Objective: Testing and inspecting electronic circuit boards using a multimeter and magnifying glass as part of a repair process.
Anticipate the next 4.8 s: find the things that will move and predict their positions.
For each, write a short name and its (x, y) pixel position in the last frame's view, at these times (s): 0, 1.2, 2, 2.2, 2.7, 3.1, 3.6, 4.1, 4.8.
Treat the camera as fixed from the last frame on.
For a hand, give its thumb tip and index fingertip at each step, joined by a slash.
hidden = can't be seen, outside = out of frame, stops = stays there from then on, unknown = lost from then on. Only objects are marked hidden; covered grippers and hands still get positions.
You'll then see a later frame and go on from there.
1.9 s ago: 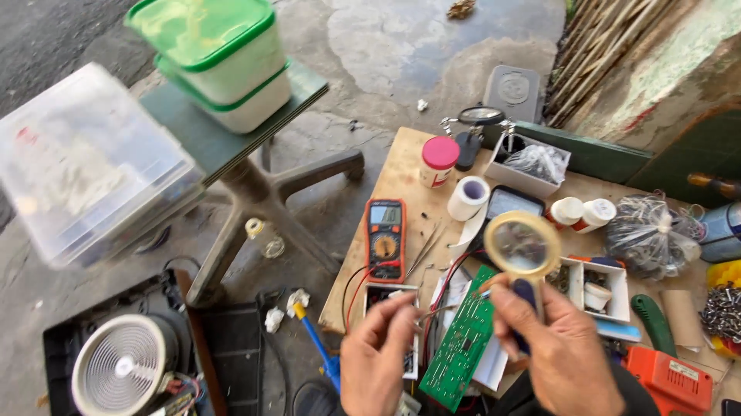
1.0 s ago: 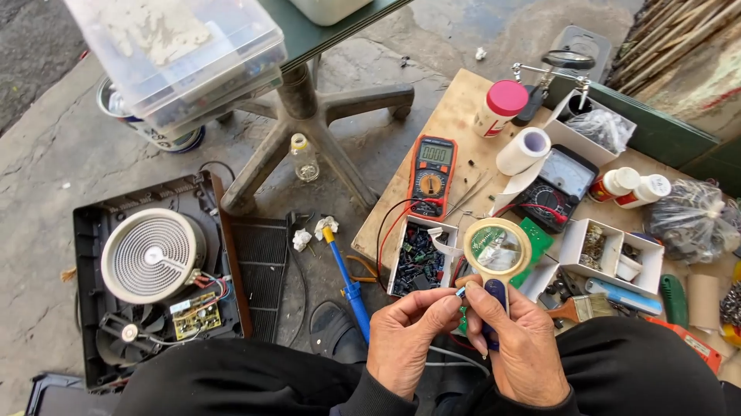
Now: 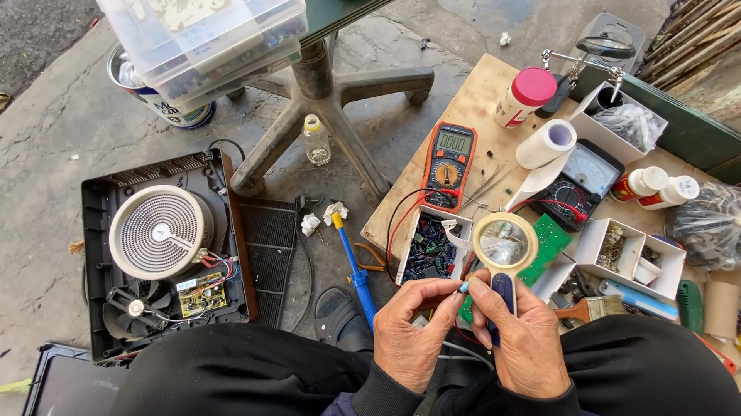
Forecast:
handheld magnifying glass with cream rim and blue handle: (504, 266) (497, 267) (499, 267) (500, 267) (498, 267) (497, 265) (492, 266) (489, 268) (518, 271)
right hand: (474, 284)/(471, 286) (468, 283)/(467, 284) (468, 286)/(464, 284) (467, 287)/(465, 283) (471, 281)/(465, 285) (468, 283)/(465, 285) (460, 289)/(462, 284) (464, 291)/(462, 287) (515, 281)/(479, 287)

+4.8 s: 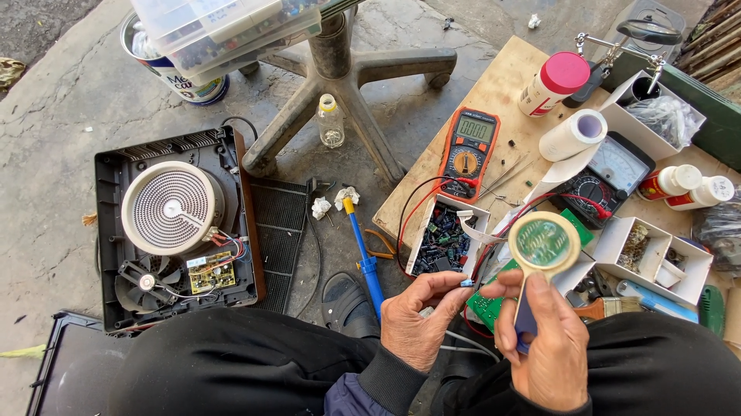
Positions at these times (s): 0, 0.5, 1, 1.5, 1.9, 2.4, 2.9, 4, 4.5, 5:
handheld magnifying glass with cream rim and blue handle: (538, 267) (476, 313) (477, 313) (474, 314) (471, 316) (470, 316) (470, 315) outside (520, 124) (515, 124)
small light blue capacitor: (467, 283) hidden hidden hidden hidden hidden hidden (481, 285) (474, 264) (468, 247)
left hand: (468, 292)/(462, 280) (463, 285)/(459, 279) (463, 286)/(461, 281) (464, 284)/(461, 280) (462, 284)/(460, 281) (460, 286)/(457, 282) (461, 286)/(456, 283) (483, 291)/(479, 287) unknown
right hand: (535, 277)/(495, 281) (475, 323)/(448, 319) (477, 325)/(454, 295) (474, 328)/(449, 317) (473, 329)/(447, 338) (471, 330)/(446, 336) (470, 327)/(446, 337) outside (518, 139)/(520, 145) (513, 136)/(520, 139)

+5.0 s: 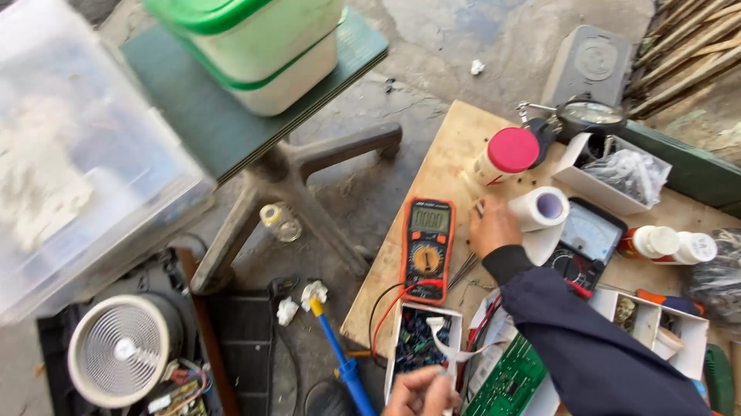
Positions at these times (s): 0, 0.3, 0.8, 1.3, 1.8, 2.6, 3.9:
handheld magnifying glass with cream rim and blue handle: (475, 196) (498, 266) outside outside outside outside outside
small light blue capacitor: (442, 371) (397, 369) outside outside outside outside outside
left hand: (445, 376)/(442, 369) (400, 380)/(395, 366) outside outside outside outside outside
right hand: (474, 209)/(482, 212) (453, 289)/(460, 286) outside outside outside outside outside

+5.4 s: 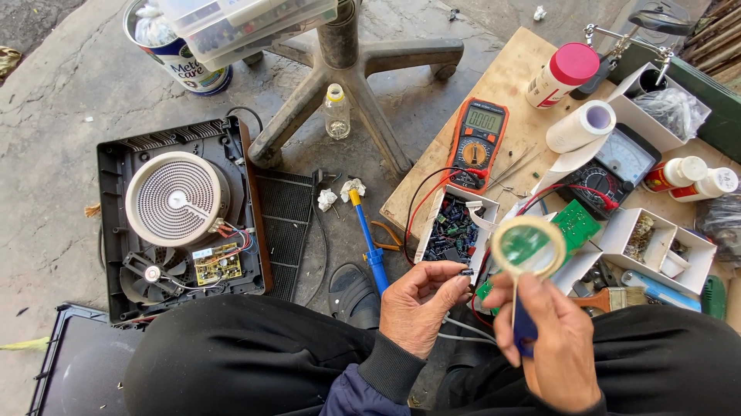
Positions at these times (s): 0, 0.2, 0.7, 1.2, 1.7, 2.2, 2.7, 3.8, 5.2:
handheld magnifying glass with cream rim and blue handle: (526, 273) (479, 306) (479, 310) (479, 311) (526, 285) (527, 267) (524, 266) (539, 264) (530, 122)
small light blue capacitor: (467, 273) hidden hidden hidden (461, 270) (472, 280) (478, 283) (469, 274) hidden
left hand: (464, 281)/(462, 270) (461, 279)/(458, 271) (461, 280)/(458, 270) (457, 277)/(458, 270) (460, 277)/(459, 267) (470, 290)/(470, 275) (477, 291)/(477, 279) (460, 276)/(464, 274) unknown
right hand: (527, 278)/(492, 285) (485, 313)/(456, 318) (481, 315)/(453, 322) (480, 316)/(454, 322) (525, 293)/(495, 292) (492, 277)/(495, 286) (493, 277)/(497, 292) (508, 270)/(502, 277) (525, 134)/(530, 147)

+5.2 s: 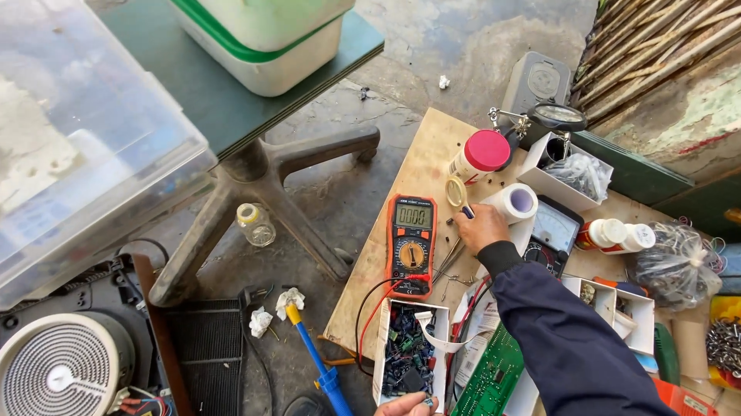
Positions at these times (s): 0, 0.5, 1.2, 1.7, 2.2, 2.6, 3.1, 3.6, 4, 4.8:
handheld magnifying glass with cream rim and blue handle: (461, 202) (467, 204) outside (608, 307) stops
small light blue capacitor: hidden hidden (436, 410) outside outside (428, 349) (426, 282) (506, 325) hidden hidden
small black capacitor: hidden hidden hidden hidden hidden (447, 216) (445, 213) (516, 321) (521, 337) (585, 313)
right hand: (459, 215)/(467, 226) (467, 214)/(473, 219) outside (607, 320)/(623, 313) outside/(727, 373) (457, 228)/(447, 209) (449, 220)/(455, 219) (522, 330)/(516, 316) (523, 345)/(518, 327) (596, 321)/(587, 316)

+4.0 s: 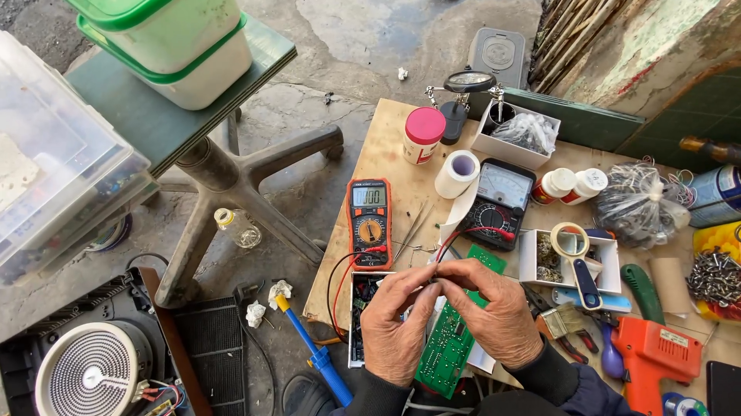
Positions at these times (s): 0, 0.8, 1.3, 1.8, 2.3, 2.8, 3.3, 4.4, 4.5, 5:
small black capacitor: (434, 278) (519, 256) (523, 277) (482, 351) (464, 365) (465, 368) (461, 366) hidden hidden (512, 358)
long green and tan circuit board with ribbon cable: (459, 326) (459, 326) (459, 326) (459, 326) (459, 326) (459, 326) (459, 326) (493, 349) (505, 337) (519, 333)
left hand: (433, 288)/(431, 264) (418, 195)/(423, 195) (425, 198)/(429, 189) (487, 367)/(480, 339) (466, 380)/(462, 364) (466, 381)/(463, 368) (456, 375)/(454, 365) (480, 369)/(477, 367) (486, 372)/(484, 368) (506, 361)/(510, 353)
right hand: (440, 286)/(434, 271) (528, 262)/(523, 259) (531, 282)/(527, 280) (490, 353)/(483, 353) (488, 357)/(466, 357) (477, 367)/(468, 364) (485, 360)/(475, 362) (499, 355)/(496, 320) (518, 357)/(500, 330) (559, 361)/(518, 340)

